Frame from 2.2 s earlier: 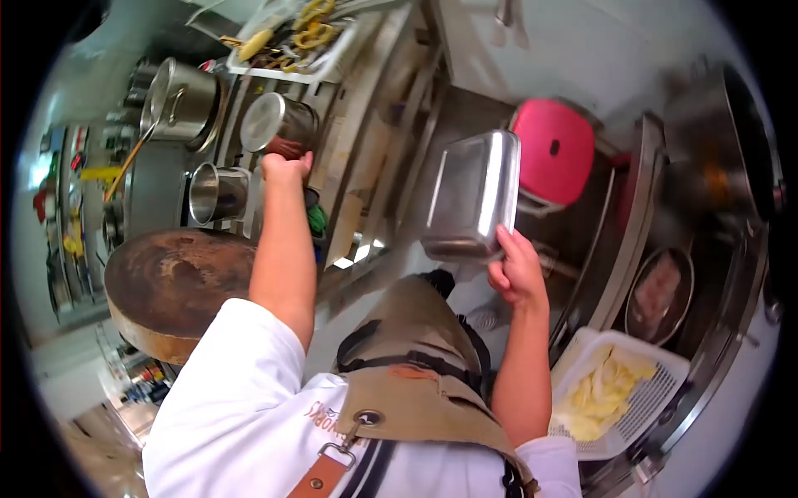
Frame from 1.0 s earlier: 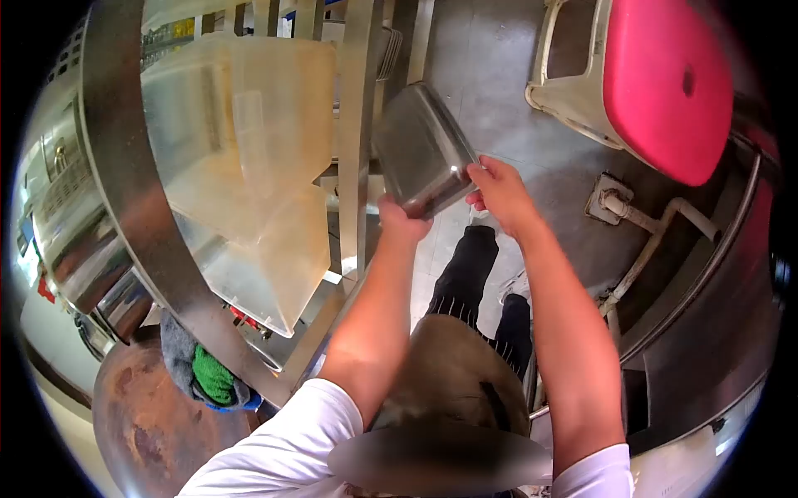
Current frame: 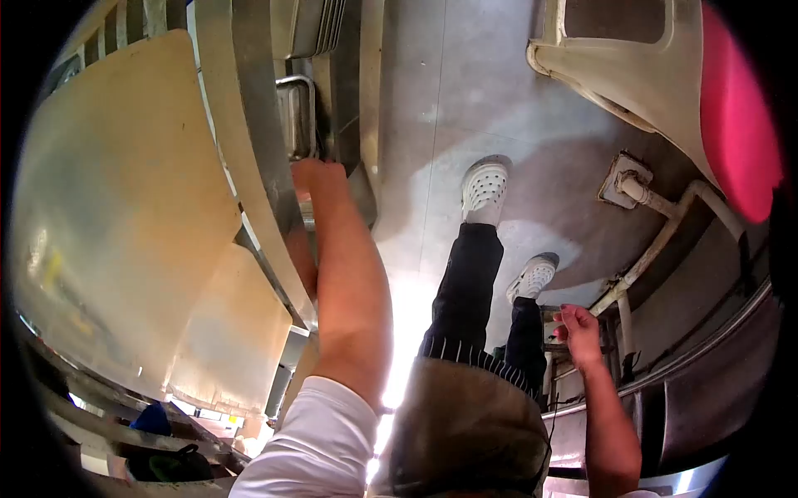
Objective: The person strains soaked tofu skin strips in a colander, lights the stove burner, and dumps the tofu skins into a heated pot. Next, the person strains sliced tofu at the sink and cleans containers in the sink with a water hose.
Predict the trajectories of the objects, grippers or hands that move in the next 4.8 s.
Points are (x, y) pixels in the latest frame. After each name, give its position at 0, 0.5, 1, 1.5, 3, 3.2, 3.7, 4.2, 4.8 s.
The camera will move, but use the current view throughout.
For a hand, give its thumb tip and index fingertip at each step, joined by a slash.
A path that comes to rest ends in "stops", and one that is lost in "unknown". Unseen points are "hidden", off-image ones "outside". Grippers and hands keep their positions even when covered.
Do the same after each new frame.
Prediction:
rectangular steel pan: (297, 118) (297, 113) (260, 112) (273, 132) hidden hidden hidden hidden hidden
water hose with red stripe: hidden hidden hidden hidden (612, 457) (595, 489) outside outside outside
green cleaning cloth: hidden hidden hidden hidden (634, 424) (634, 425) (622, 442) (600, 414) (612, 416)
left hand: (330, 154)/(312, 163) (364, 106)/(312, 107) (317, 71)/(277, 64) (317, 119)/(277, 116) (589, 465)/(598, 459) (625, 438)/(641, 435) (616, 458)/(626, 447) (581, 430)/(593, 426) (600, 424)/(610, 423)
right hand: (566, 311)/(560, 311) (549, 308)/(540, 307) (534, 308)/(528, 304) (539, 304)/(532, 300) (606, 434)/(601, 431) (585, 479)/(582, 477) outside (578, 493)/(574, 494) (575, 493)/(572, 493)

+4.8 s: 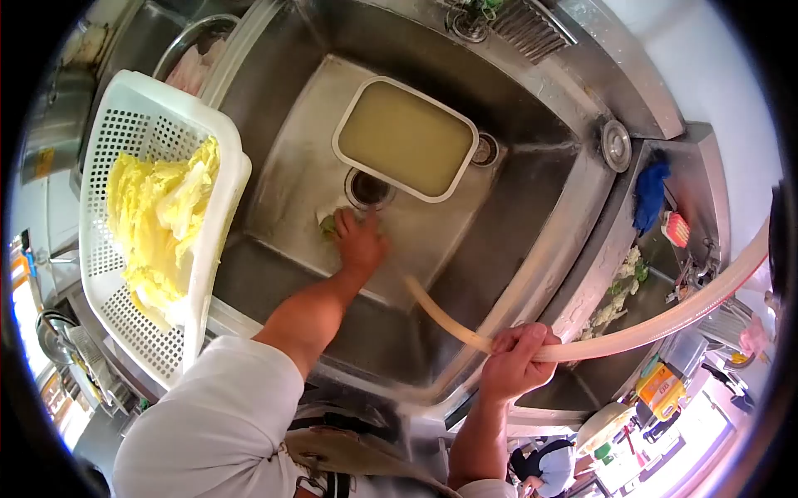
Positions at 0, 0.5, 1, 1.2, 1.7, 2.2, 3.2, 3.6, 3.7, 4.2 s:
water hose with red stripe: (661, 326) (686, 305) (657, 329) (652, 328) (733, 279) (717, 319) (733, 367) hidden hidden hidden
green cleaning cloth: (337, 224) (385, 230) (444, 195) (479, 175) (599, 110) (582, 95) stops
rectangular steel container: (405, 139) (405, 139) (405, 139) (405, 139) (405, 139) (405, 139) (398, 147) (448, 202) (439, 209) (379, 220)
left hand: (383, 233)/(376, 217) (398, 249)/(392, 219) (401, 265)/(404, 257) (403, 263)/(407, 255) (610, 140)/(609, 82) (463, 206)/(459, 176) (431, 207)/(422, 203) (427, 216)/(401, 218) (405, 225)/(383, 234) (294, 203)/(306, 212)
right hand: (542, 325)/(523, 336) (523, 328)/(513, 339) (506, 327)/(499, 338) (509, 329)/(500, 339) (554, 379)/(537, 392) (587, 379)/(566, 390) (634, 394)/(603, 401) unknown

